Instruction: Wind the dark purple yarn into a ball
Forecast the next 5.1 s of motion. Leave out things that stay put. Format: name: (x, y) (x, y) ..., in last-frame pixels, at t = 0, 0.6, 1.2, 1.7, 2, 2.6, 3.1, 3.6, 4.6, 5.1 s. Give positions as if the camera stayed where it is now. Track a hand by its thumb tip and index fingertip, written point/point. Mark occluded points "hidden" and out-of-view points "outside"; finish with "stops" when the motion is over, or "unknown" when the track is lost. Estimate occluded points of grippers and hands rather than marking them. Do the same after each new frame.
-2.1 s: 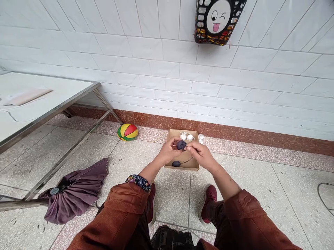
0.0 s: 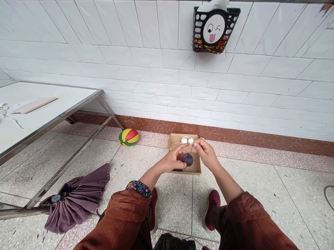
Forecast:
large dark purple yarn ball: (187, 160) (178, 148) (187, 153) (177, 148) (186, 155) (187, 154) (187, 157) (180, 148) (189, 162) (174, 145)
left hand: (187, 166)/(190, 145) (182, 151)/(181, 142) (187, 159)/(191, 146) (183, 152)/(183, 143) (188, 159)/(191, 148) (187, 155)/(187, 144) (183, 159)/(190, 148) (178, 153)/(180, 145) (190, 167)/(191, 146) (178, 148)/(176, 143)
right hand: (194, 144)/(193, 148) (182, 158)/(181, 162) (190, 147)/(189, 151) (184, 156)/(184, 160) (188, 149)/(188, 152) (190, 146)/(191, 150) (186, 148)/(188, 152) (182, 158)/(184, 162) (190, 148)/(191, 153) (182, 160)/(184, 164)

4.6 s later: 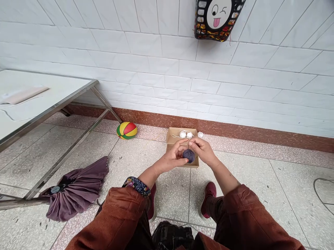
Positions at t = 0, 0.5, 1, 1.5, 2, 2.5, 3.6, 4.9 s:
large dark purple yarn ball: (188, 156) (173, 139) (188, 153) (175, 139) (182, 157) (166, 134) (182, 147) (174, 138)
left hand: (189, 160)/(190, 140) (176, 142)/(174, 136) (188, 159)/(187, 147) (179, 143)/(174, 136) (182, 162)/(178, 148) (167, 137)/(162, 132) (185, 153)/(182, 143) (175, 141)/(171, 131)
right hand: (189, 142)/(190, 147) (181, 154)/(182, 158) (188, 137)/(187, 141) (175, 160)/(177, 164) (187, 144)/(187, 149) (168, 161)/(170, 165) (186, 142)/(186, 146) (178, 147)/(179, 151)

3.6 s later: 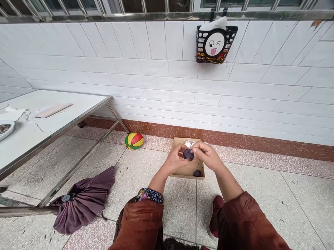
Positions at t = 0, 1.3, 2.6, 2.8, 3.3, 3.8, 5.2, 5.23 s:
large dark purple yarn ball: (188, 155) (180, 146) (179, 149) (189, 161) (181, 149) (191, 160) (192, 159) (191, 157)
left hand: (191, 160)/(188, 151) (181, 149)/(178, 140) (182, 153)/(176, 142) (190, 167)/(189, 150) (182, 152)/(179, 140) (191, 163)/(194, 147) (192, 164)/(191, 148) (192, 162)/(190, 148)
right hand: (192, 149)/(192, 153) (184, 154)/(185, 159) (184, 165)/(184, 171) (198, 146)/(196, 150) (183, 160)/(183, 166) (196, 145)/(196, 149) (192, 149)/(193, 155) (192, 150)/(192, 155)

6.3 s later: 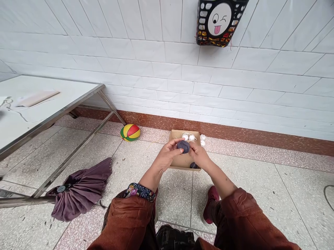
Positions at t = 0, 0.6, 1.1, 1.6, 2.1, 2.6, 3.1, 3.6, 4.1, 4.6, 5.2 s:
large dark purple yarn ball: (183, 147) (185, 153) (174, 141) (187, 157) (181, 150) (182, 149) (183, 153) (176, 143) (186, 155) (176, 143) (185, 152)
left hand: (184, 149)/(184, 140) (187, 155)/(186, 142) (177, 144)/(175, 136) (186, 160)/(189, 142) (185, 153)/(184, 144) (183, 152)/(186, 143) (186, 158)/(187, 148) (179, 147)/(177, 136) (187, 161)/(189, 143) (179, 147)/(178, 138) (186, 159)/(190, 144)
right hand: (186, 148)/(186, 152) (191, 143)/(191, 147) (179, 157)/(180, 162) (189, 144)/(189, 149) (188, 149)/(187, 153) (186, 149)/(185, 153) (187, 149)/(187, 152) (181, 154)/(180, 158) (195, 142)/(193, 146) (177, 159)/(178, 164) (188, 145)/(189, 150)

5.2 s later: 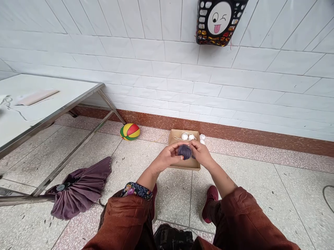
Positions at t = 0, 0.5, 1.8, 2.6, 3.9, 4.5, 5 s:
large dark purple yarn ball: (184, 151) (176, 144) (185, 157) (180, 150) (177, 145) (181, 156) (184, 153)
left hand: (185, 158)/(189, 143) (180, 150)/(178, 139) (186, 163)/(188, 142) (185, 155)/(187, 144) (177, 147)/(178, 139) (184, 160)/(185, 153) (182, 157)/(185, 147)
right hand: (187, 145)/(188, 150) (176, 164)/(178, 167) (189, 142)/(188, 147) (185, 151)/(184, 155) (181, 155)/(179, 156) (200, 138)/(196, 142) (198, 136)/(195, 140)

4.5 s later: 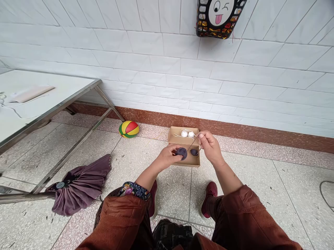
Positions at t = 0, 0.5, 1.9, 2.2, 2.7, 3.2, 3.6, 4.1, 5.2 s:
large dark purple yarn ball: (181, 153) (183, 150) (179, 149) (180, 145) (178, 149) (173, 141) (179, 148) (177, 143) (174, 144)
left hand: (183, 157)/(184, 150) (182, 155)/(185, 144) (182, 155)/(181, 145) (182, 150)/(182, 139) (182, 154)/(180, 145) (176, 144)/(172, 137) (182, 153)/(180, 144) (180, 149)/(175, 139) (175, 145)/(172, 142)
right hand: (199, 135)/(196, 139) (198, 133)/(195, 137) (188, 143)/(188, 148) (184, 147)/(183, 151) (186, 146)/(186, 151) (176, 157)/(177, 160) (185, 146)/(184, 149) (180, 152)/(178, 155) (177, 156)/(179, 161)

